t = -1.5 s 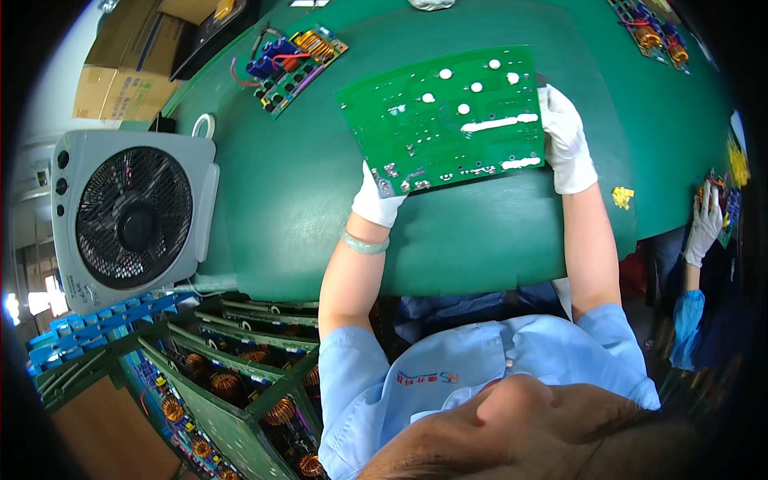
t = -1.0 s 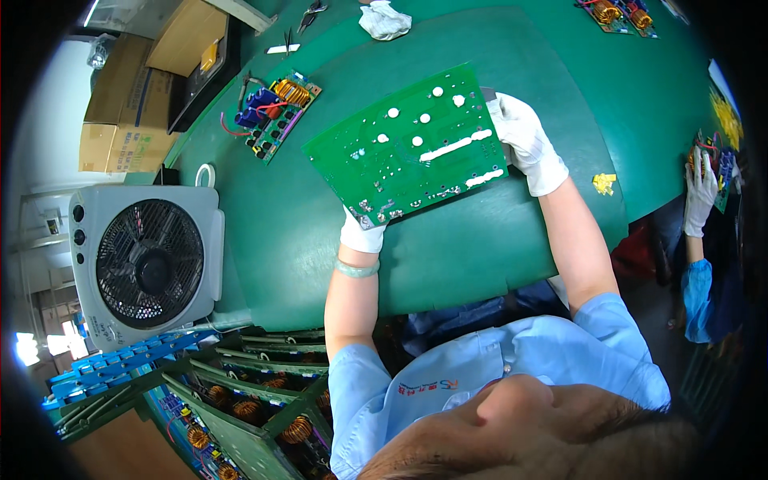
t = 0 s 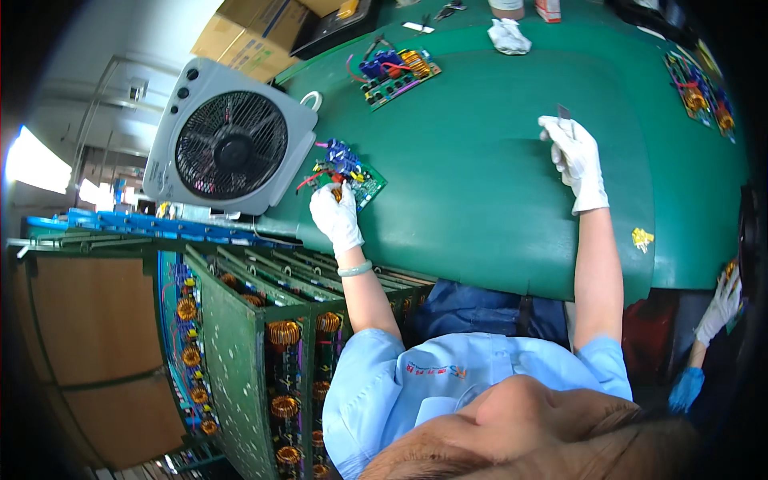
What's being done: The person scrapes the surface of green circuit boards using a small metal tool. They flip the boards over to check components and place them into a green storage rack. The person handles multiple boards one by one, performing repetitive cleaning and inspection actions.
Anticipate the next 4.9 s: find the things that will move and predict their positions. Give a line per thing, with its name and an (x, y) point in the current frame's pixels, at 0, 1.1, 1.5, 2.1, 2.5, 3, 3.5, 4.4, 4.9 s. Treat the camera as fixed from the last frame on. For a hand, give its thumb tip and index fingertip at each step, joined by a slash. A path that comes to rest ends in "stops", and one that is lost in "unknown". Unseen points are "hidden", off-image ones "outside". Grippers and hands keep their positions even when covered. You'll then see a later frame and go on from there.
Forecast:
green circuit board with copper coil and blue capacitors: (346, 175) (372, 183) (450, 185) (466, 187) (469, 184) stops
small metal scraper blade: (564, 115) (547, 120) hidden hidden hidden hidden hidden hidden hidden
left hand: (345, 186)/(337, 189) (437, 189)/(418, 167) (518, 226)/(513, 192) (399, 184)/(368, 172) (464, 215)/(432, 152) (458, 195)/(436, 154) (454, 213)/(433, 159) (447, 207)/(438, 152) (368, 169)/(398, 147)
right hand: (547, 123)/(544, 126) (537, 134)/(532, 134) (521, 165)/(513, 142) (503, 199)/(497, 162) (502, 199)/(499, 162) (502, 201)/(497, 166) (506, 206)/(494, 160) (511, 189)/(505, 148) (509, 185)/(501, 147)

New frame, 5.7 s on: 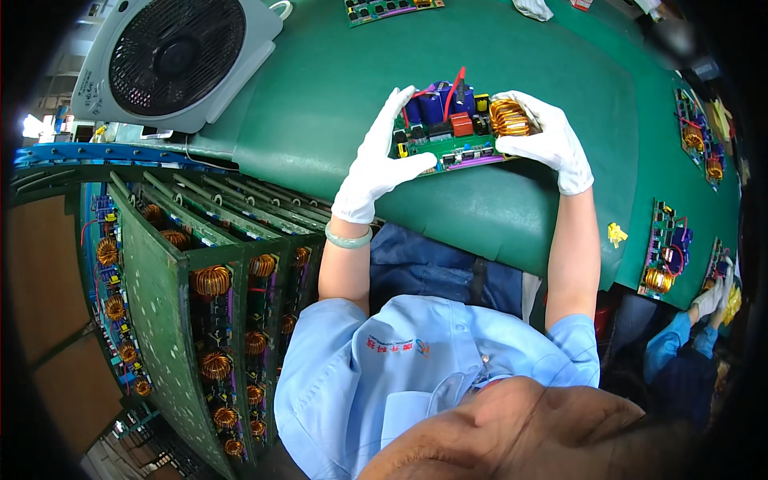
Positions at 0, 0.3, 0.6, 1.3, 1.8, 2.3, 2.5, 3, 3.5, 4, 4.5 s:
green circuit board with copper coil and blue capacitors: (458, 126) (456, 127) (454, 129) (463, 129) (460, 132) (457, 134) (456, 134) (453, 144) (456, 142) (450, 142) (402, 108)
left hand: (434, 163)/(408, 93) (431, 156)/(406, 89) (418, 139)/(407, 90) (478, 171)/(455, 85) (471, 156)/(461, 93) (454, 183)/(445, 102) (455, 177)/(443, 102) (376, 123)/(378, 100) (482, 199)/(486, 170) (519, 180)/(525, 142) (403, 154)/(418, 140)
right hand: (500, 143)/(501, 99) (497, 150)/(500, 102) (495, 155)/(500, 105) (492, 164)/(495, 110) (489, 167)/(494, 114) (494, 167)/(496, 115) (494, 170)/(496, 116) (511, 183)/(494, 129) (512, 123)/(506, 105) (531, 106)/(525, 96) (535, 107)/(531, 97)

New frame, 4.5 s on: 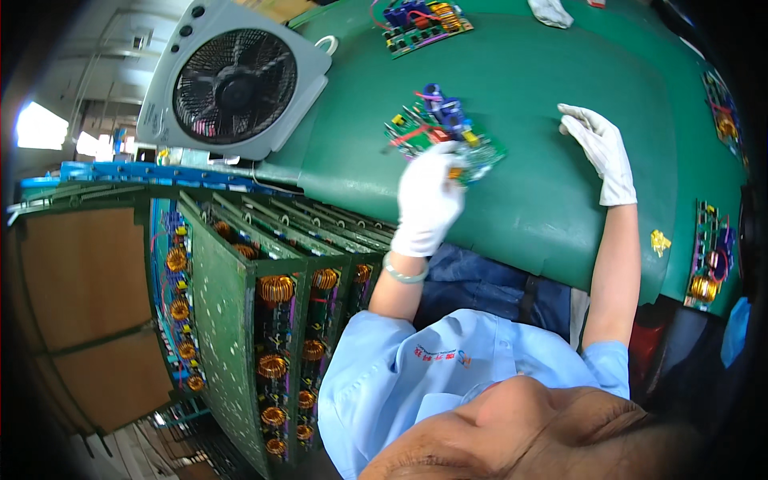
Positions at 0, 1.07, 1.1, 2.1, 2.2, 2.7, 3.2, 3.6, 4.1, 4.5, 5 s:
green circuit board with copper coil and blue capacitors: (444, 136) (341, 139) stops
green circuit board with copper coil and blue capacitors: (710, 254) (710, 254) (710, 254) (598, 112) (558, 101) (519, 120) (535, 131) (547, 133) (541, 125) stops
small metal scraper blade: hidden hidden hidden hidden hidden (559, 81) (573, 89) (579, 89) (603, 102) (610, 102) (614, 101)
left hand: (450, 178)/(461, 164) (372, 115)/(367, 100) (397, 106)/(391, 88) (529, 97)/(531, 89) (521, 93)/(518, 81) (494, 92)/(497, 70) (490, 91)/(493, 68) (520, 155)/(535, 109) (494, 102)/(495, 93) (502, 101)/(513, 97) (506, 100)/(517, 99)
right hand: (566, 120)/(563, 110) (646, 185)/(652, 171) (663, 206)/(674, 193) (564, 137)/(583, 121) (530, 125)/(539, 108) (563, 108)/(559, 88) (572, 120)/(562, 105) (577, 116)/(570, 108) (589, 125)/(579, 123) (599, 126)/(592, 132) (602, 129)/(597, 131)

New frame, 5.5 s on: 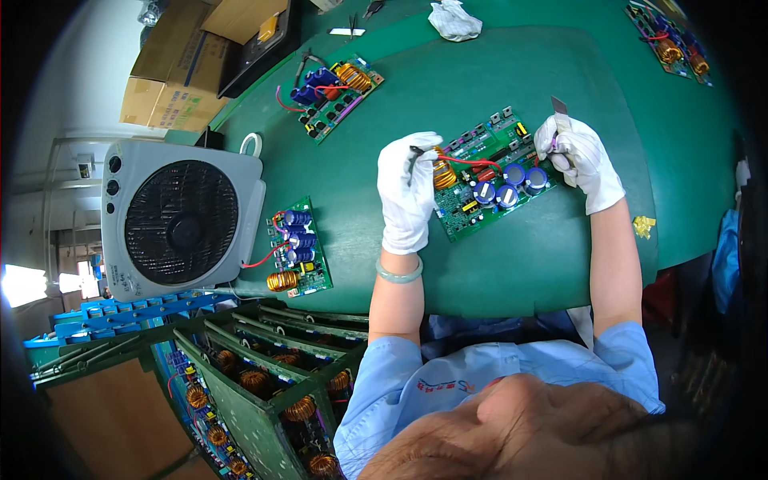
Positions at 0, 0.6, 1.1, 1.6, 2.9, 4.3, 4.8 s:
green circuit board with copper coil and blue capacitors: (487, 172) (487, 173) (487, 173) (495, 184) (519, 250) (473, 223) (470, 227)
small metal scraper blade: (559, 107) (559, 106) (585, 91) (568, 100) (526, 169) (513, 147) (512, 153)
left hand: (427, 154)/(429, 143) (445, 164)/(454, 159) (465, 188)/(408, 132) (458, 188)/(435, 152) (489, 233)/(481, 190) (455, 217)/(449, 172) (446, 211)/(439, 178)
right hand: (555, 142)/(549, 146) (552, 141)/(543, 141) (569, 109)/(550, 95) (539, 122)/(535, 116) (528, 197)/(547, 185) (514, 186)/(527, 170) (515, 185)/(529, 178)

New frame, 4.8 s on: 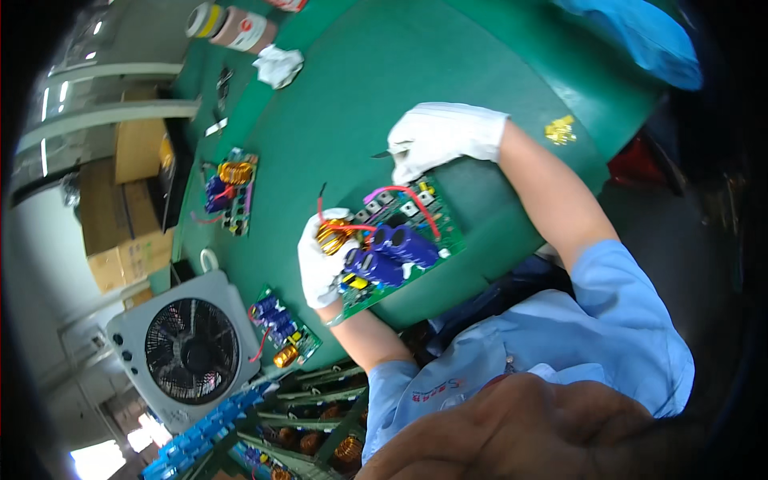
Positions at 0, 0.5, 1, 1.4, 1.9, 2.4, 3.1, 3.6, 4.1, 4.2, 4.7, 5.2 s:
green circuit board with copper coil and blue capacitors: (386, 244) (392, 252) (386, 244) (383, 239) (381, 236) (386, 229) (383, 183) (381, 189) stops
small metal scraper blade: (384, 155) (385, 165) (386, 177) (390, 166) (392, 153) (410, 104) (413, 63) (432, 110) (427, 92) stops
left hand: (359, 242)/(341, 215) (365, 245)/(346, 216) (359, 237)/(344, 211) (356, 231)/(344, 206) (349, 224)/(344, 203) (352, 223)/(347, 203) (359, 198)/(333, 188) (319, 206)/(328, 197) stops
right hand: (402, 184)/(416, 164) (397, 228)/(412, 197) (394, 209)/(416, 183) (407, 197)/(426, 176) (417, 191)/(404, 183) (415, 147)/(396, 135) (396, 105)/(386, 93) (423, 130)/(420, 115) (436, 139)/(420, 119) stops

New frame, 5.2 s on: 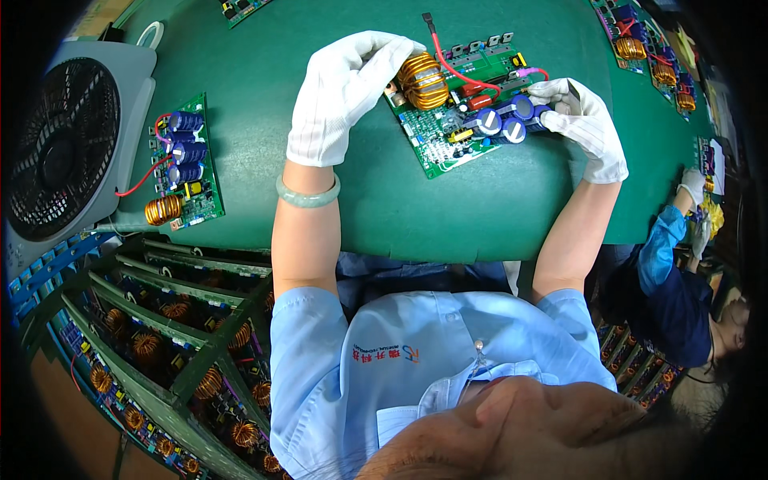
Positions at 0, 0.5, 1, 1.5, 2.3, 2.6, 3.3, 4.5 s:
green circuit board with copper coil and blue capacitors: (466, 103) (465, 104) (463, 102) (466, 102) (480, 131) stops
small metal scraper blade: (574, 91) (573, 91) (571, 93) (566, 112) (568, 95) (565, 96) (566, 101) (566, 105)
left hand: (404, 50)/(407, 49) (400, 49)/(404, 47) (210, 38)/(235, 27) (402, 69)/(407, 61) (419, 136)/(431, 134) (422, 137)/(437, 139) (432, 152)/(452, 138) (437, 186)/(464, 147)
right hand: (545, 116)/(536, 90) (544, 117)/(535, 88) (544, 117)/(534, 89) (540, 137)/(527, 94) (546, 122)/(532, 84) (547, 122)/(528, 85) (544, 122)/(526, 84) (545, 130)/(531, 87)

